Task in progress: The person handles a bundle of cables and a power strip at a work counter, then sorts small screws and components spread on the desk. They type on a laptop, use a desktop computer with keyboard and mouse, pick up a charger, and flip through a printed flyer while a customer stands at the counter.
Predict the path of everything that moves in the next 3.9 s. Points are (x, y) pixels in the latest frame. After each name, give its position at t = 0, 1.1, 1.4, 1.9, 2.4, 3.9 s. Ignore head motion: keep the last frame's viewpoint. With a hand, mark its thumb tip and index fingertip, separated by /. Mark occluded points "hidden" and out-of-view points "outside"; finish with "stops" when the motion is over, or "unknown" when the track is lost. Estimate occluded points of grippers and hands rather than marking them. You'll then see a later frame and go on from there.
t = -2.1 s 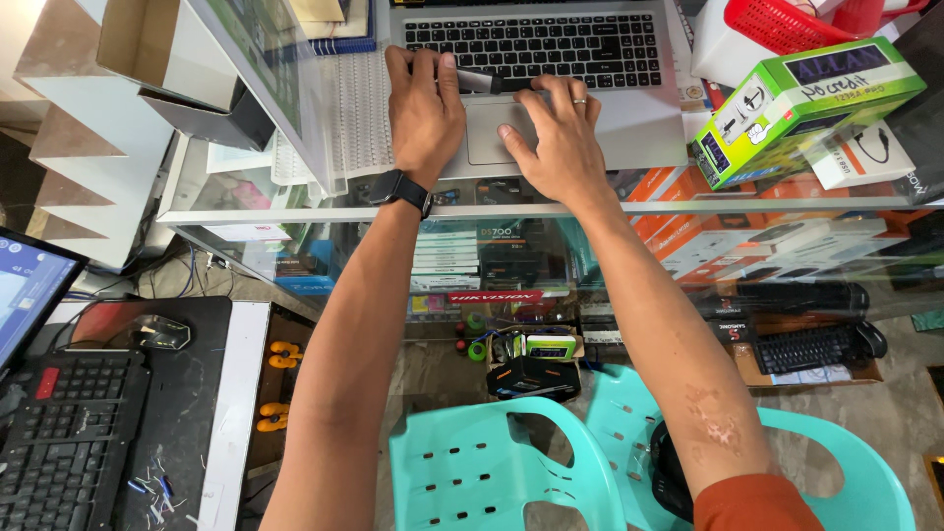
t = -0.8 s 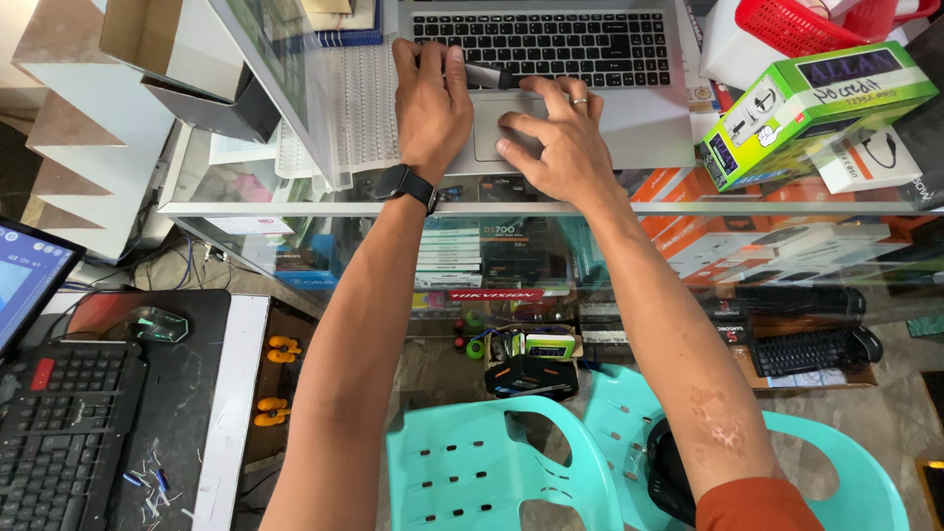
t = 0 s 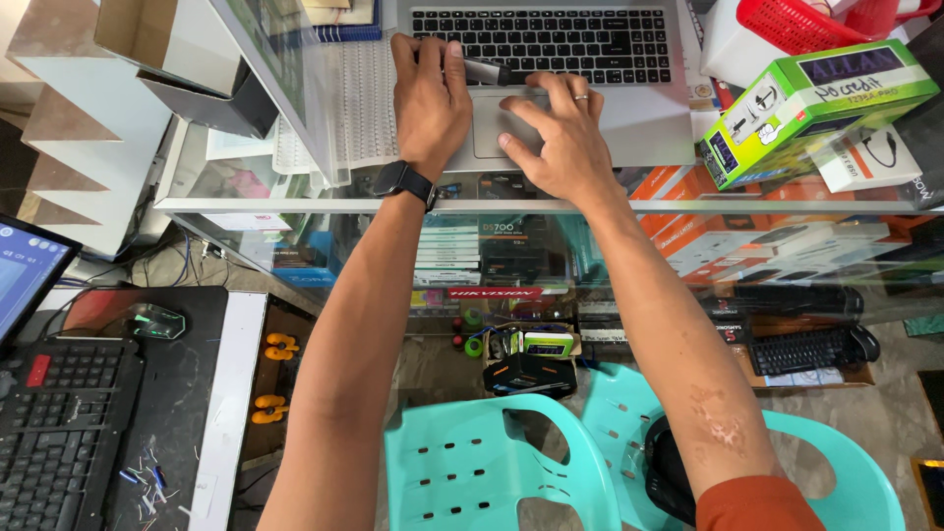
gray USB flash drive: (485, 72) (486, 76) (487, 78) (490, 82) (513, 106) outside
left hand: (455, 47)/(450, 56) (457, 50)/(452, 59) (460, 53)/(453, 59) (462, 53)/(455, 62) (485, 79)/(483, 81) outside
right hand: (503, 144)/(506, 115) (512, 134)/(518, 119) (512, 132)/(521, 121) (510, 132)/(516, 112) (532, 144)/(549, 99) outside

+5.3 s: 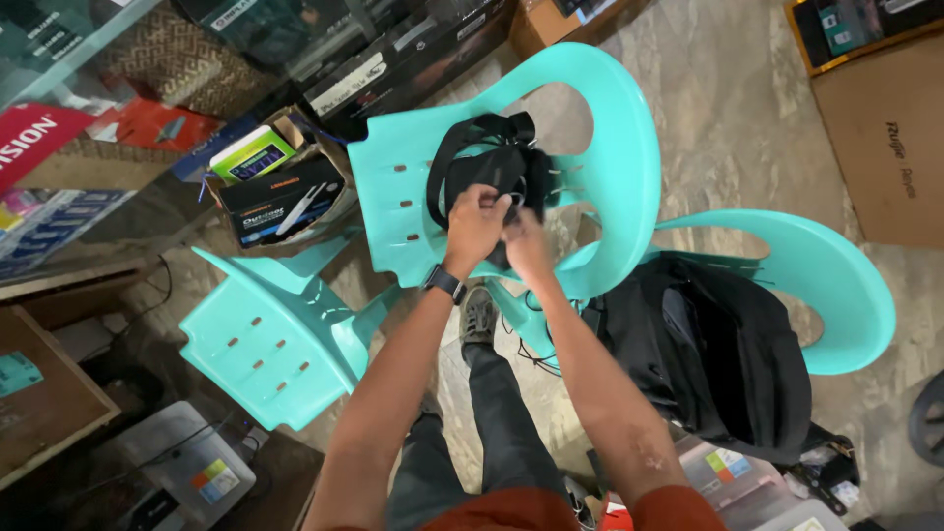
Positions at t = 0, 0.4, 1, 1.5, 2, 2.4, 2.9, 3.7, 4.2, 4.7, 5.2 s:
small black sling bag: (494, 177) (476, 186) (467, 177) (461, 178) outside stops
left hand: (513, 190)/(497, 184) (460, 197)/(449, 183) (441, 206)/(429, 183) (445, 200)/(430, 191) (300, 238)/(288, 227) (68, 405)/(57, 401) outside outside outside stops
right hand: (501, 217)/(503, 200) (498, 215)/(492, 209) (454, 196)/(448, 185) (449, 193)/(433, 181) (337, 219)/(330, 197) (128, 377)/(105, 366) outside outside outside outside outside

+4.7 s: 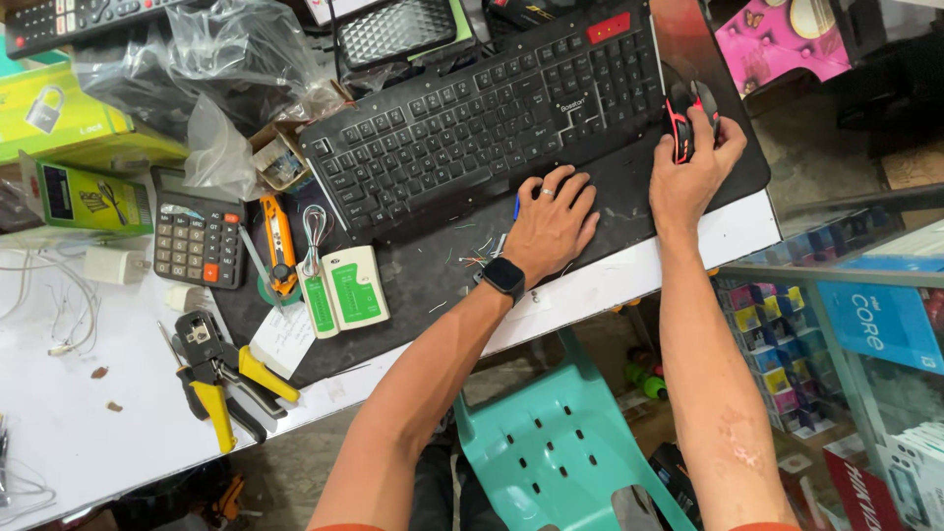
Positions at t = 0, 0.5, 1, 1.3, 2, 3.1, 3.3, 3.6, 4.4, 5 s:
bunch of wire scraps: (482, 248) (482, 248) (482, 248) (482, 248) (482, 248) (487, 244) (497, 247) (502, 250) (455, 246) (457, 275)
left hand: (594, 218)/(590, 190) (593, 217)/(586, 192) (593, 217)/(587, 192) (594, 219)/(588, 194) (583, 214)/(584, 208) (518, 310)/(453, 246) (525, 292)/(457, 228) (523, 276)/(474, 221) (455, 256)/(445, 236) (428, 220)/(446, 232)
right hand: (668, 140)/(692, 109) (670, 135)/(695, 106) (670, 133)/(695, 105) (671, 136)/(695, 108) (680, 180)/(693, 165) (513, 248)/(504, 214) (593, 238)/(630, 209) (553, 251)/(596, 223) (464, 251)/(461, 217) (450, 302)/(449, 248)

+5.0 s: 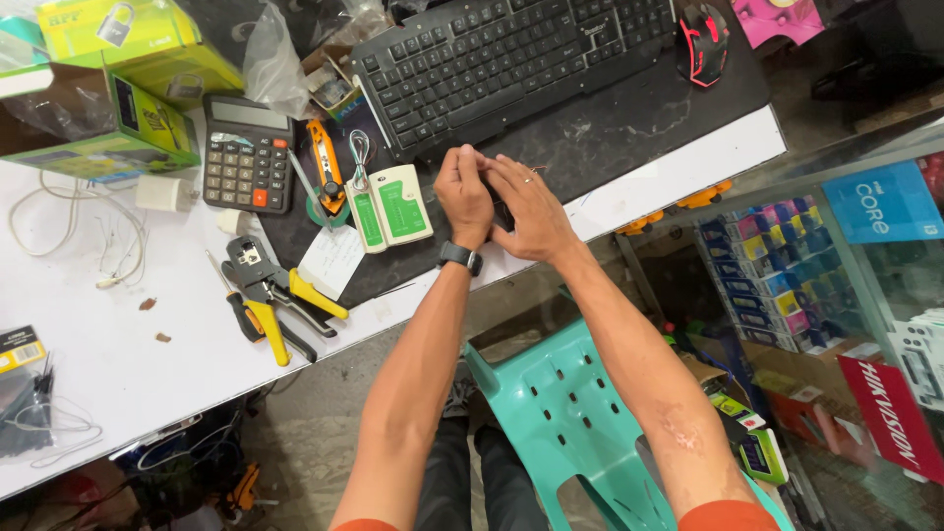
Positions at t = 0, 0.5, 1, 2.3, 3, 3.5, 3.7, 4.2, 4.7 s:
bunch of wire scraps: (493, 199) (494, 183) (497, 177) (505, 187) (496, 208) (497, 223) (498, 227) (498, 322) (476, 302)
left hand: (465, 146)/(480, 160) (477, 176)/(484, 164) (470, 186)/(479, 175) (463, 191)/(471, 174) (454, 182)/(471, 193) (456, 200)/(461, 233) (459, 215)/(474, 244) (493, 280)/(498, 283) (454, 258)/(475, 248)
right hand: (487, 224)/(486, 169) (497, 190)/(497, 171) (502, 201)/(499, 175) (524, 189)/(517, 183) (536, 157)/(521, 132) (525, 228)/(519, 199) (566, 201)/(593, 175) (538, 238)/(535, 209) (470, 270)/(455, 246)

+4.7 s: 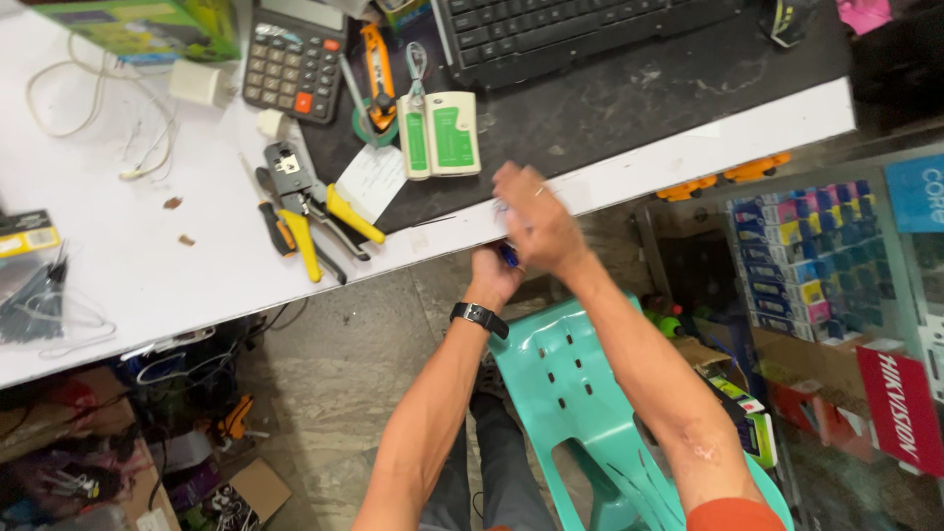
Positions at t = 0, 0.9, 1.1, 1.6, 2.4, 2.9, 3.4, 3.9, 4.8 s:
bunch of wire scraps: (509, 251) (498, 254) (489, 259) (469, 271) (400, 302) (331, 307) (255, 313) (171, 319) (115, 286)
left hand: (490, 204)/(512, 197) (481, 211)/(501, 204) (478, 224)/(512, 216) (460, 233)/(480, 226) (376, 261)/(390, 270) (283, 340)/(296, 341) (157, 418)/(122, 391) (86, 369)/(59, 356) (11, 320)/outside
right hand: (512, 214)/(499, 187) (517, 225)/(517, 183) (486, 278)/(470, 251) (462, 253)/(451, 213) (411, 304)/(402, 287) (301, 316)/(270, 332) (172, 343)/(139, 367) (133, 290)/(140, 309) (80, 277)/(104, 290)

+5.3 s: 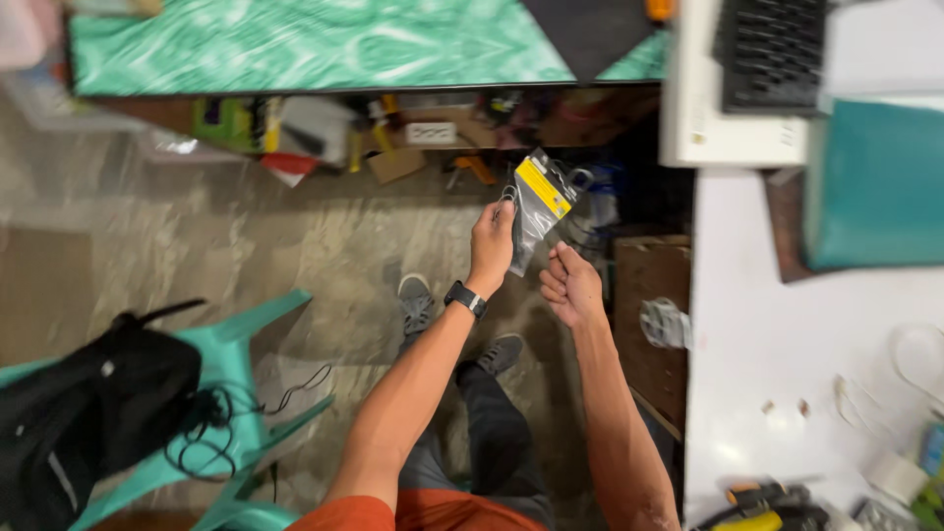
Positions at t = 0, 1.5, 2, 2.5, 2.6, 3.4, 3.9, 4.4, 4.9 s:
bunch of wire scraps: hidden (359, 203) (232, 223) outside outside outside hidden hidden hidden
packet of black cable ties with yellow label: (534, 204) (323, 129) (323, 129) (323, 129) (323, 129) hidden hidden hidden hidden
left hand: (510, 195)/(515, 197) (288, 183)/(299, 171) (209, 225)/(227, 213) outside outside outside outside outside outside
right hand: (561, 242)/(553, 255) (350, 164)/(345, 186) (214, 190)/(213, 207) outside outside outside outside outside outside

